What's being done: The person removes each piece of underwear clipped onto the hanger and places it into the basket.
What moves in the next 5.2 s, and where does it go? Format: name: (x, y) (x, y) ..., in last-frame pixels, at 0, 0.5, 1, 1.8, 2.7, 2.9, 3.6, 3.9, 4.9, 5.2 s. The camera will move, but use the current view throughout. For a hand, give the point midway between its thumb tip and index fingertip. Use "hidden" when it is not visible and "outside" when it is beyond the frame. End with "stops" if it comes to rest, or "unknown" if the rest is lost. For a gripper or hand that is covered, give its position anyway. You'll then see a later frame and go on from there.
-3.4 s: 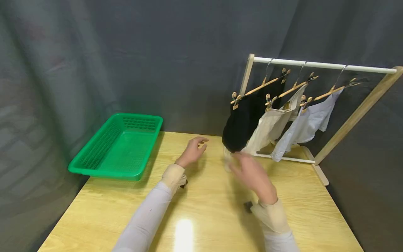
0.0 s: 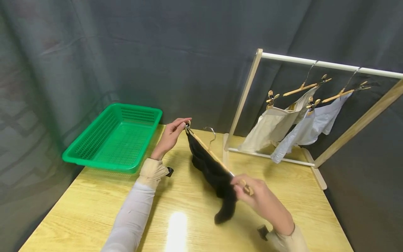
black underwear: hidden (209, 159) (211, 154) (211, 154) (211, 157) (215, 163) (218, 166) stops

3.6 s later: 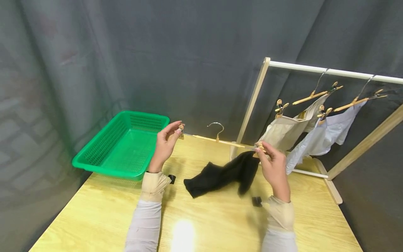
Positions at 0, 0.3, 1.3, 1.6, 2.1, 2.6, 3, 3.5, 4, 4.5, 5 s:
black underwear: (224, 175) (223, 175) (224, 175) (224, 174) (226, 174) (225, 174) (226, 174) (229, 176) (230, 175) (230, 182) (230, 182)
left hand: (183, 127) (192, 128) (207, 145) stops

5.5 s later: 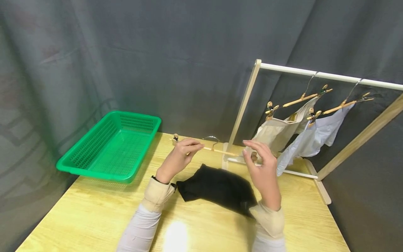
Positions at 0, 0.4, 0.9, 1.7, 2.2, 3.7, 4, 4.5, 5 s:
black underwear: (218, 187) (218, 187) (218, 187) (218, 187) (225, 190) (219, 196) (217, 189) (214, 181) (209, 180)
wooden clip hanger: (213, 150) (218, 153) (221, 156) (235, 152) (236, 152) (237, 153) stops
left hand: (204, 150) (208, 153) (212, 155) (223, 181) (226, 192) (216, 196) (217, 186) (218, 178) (213, 176)
right hand: (246, 147) (227, 155) (226, 160) (241, 156) (242, 156) stops

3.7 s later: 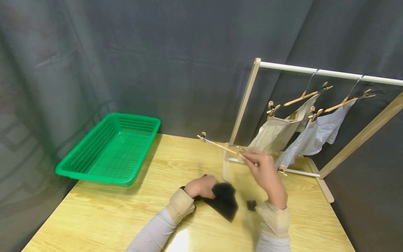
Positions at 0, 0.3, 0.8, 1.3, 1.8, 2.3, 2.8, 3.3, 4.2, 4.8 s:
black underwear: (221, 197) (219, 191) (216, 183) (210, 182) (210, 183) (194, 166) (151, 137) (127, 138) (127, 153) (123, 154)
left hand: (217, 196) (218, 187) (219, 179) (215, 177) (215, 177) (200, 154) (157, 121) (130, 123) (131, 144) (136, 135)

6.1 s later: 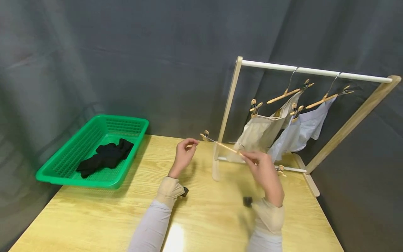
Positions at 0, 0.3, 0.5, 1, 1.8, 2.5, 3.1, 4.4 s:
wooden clip hanger: (238, 153) (245, 153) (247, 153) (255, 156) (254, 147) (256, 138) (253, 119) (250, 89)
left hand: (199, 144) (213, 141) (219, 140) (222, 137) stops
right hand: (245, 157) (251, 157) (252, 157) (262, 160) (261, 151) (265, 145) (260, 124) (259, 93)

